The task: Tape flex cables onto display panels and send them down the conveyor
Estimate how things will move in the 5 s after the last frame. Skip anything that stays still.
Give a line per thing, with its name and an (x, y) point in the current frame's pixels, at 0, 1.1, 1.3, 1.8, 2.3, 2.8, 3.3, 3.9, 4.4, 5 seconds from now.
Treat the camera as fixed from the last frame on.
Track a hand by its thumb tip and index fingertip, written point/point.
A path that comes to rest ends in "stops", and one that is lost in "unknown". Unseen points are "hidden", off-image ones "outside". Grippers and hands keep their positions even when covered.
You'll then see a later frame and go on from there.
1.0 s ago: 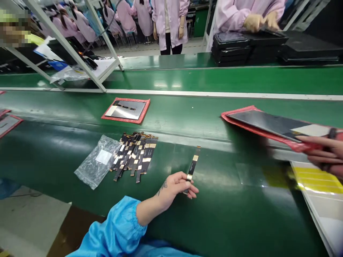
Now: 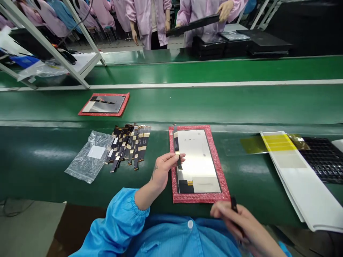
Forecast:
black flex cable: (177, 149) (193, 159) stops
black tweezers: (237, 216) (196, 176) (195, 177) (195, 176) (194, 177) (193, 178) (267, 150) (279, 150) (266, 148) (270, 150)
left hand: (180, 155)/(182, 157) (188, 188)/(190, 184) (186, 191)/(191, 186) (185, 192)/(191, 187) (185, 191)/(191, 186) (182, 193)/(189, 184) (195, 187)/(200, 178) (233, 164)/(231, 151) (239, 172)/(242, 155) (239, 171)/(242, 156)
right hand: (215, 199)/(210, 212) (194, 176)/(194, 179) (192, 176)/(194, 181) (192, 177)/(193, 181) (193, 177)/(194, 182) (191, 179)/(192, 182) (268, 137)/(245, 149) (263, 146)/(264, 145) (253, 145)/(257, 148) (257, 147)/(263, 149)

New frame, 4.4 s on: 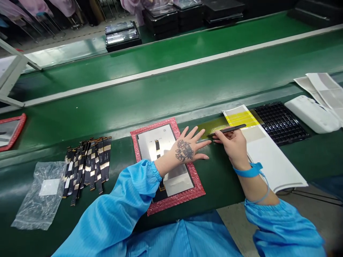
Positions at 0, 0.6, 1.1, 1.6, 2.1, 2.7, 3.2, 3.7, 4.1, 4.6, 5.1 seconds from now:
black tweezers: (227, 131) (229, 133) (231, 152) (182, 182) (180, 183) (181, 183) (182, 184) (184, 185) (184, 184) stops
small piece of yellow tape: hidden (204, 139) (200, 154) (160, 190) (158, 190) (159, 189) (162, 189) stops
left hand: (209, 160)/(210, 141) (209, 159)/(211, 141) (182, 162)/(184, 151) (152, 198)/(155, 189) (152, 199)/(156, 188) (153, 199)/(157, 188) (159, 200)/(162, 189) (161, 199)/(162, 188) (163, 199)/(166, 188) (165, 200)/(167, 183) (159, 205)/(160, 190)
right hand: (214, 131)/(221, 131) (216, 133)/(225, 132) (216, 151)/(225, 149) (169, 183)/(180, 179) (168, 184)/(180, 180) (169, 183)/(180, 180) (170, 183)/(180, 182) (172, 184)/(181, 182) (172, 185)/(180, 181) (175, 182)/(182, 178) (174, 182)/(180, 179)

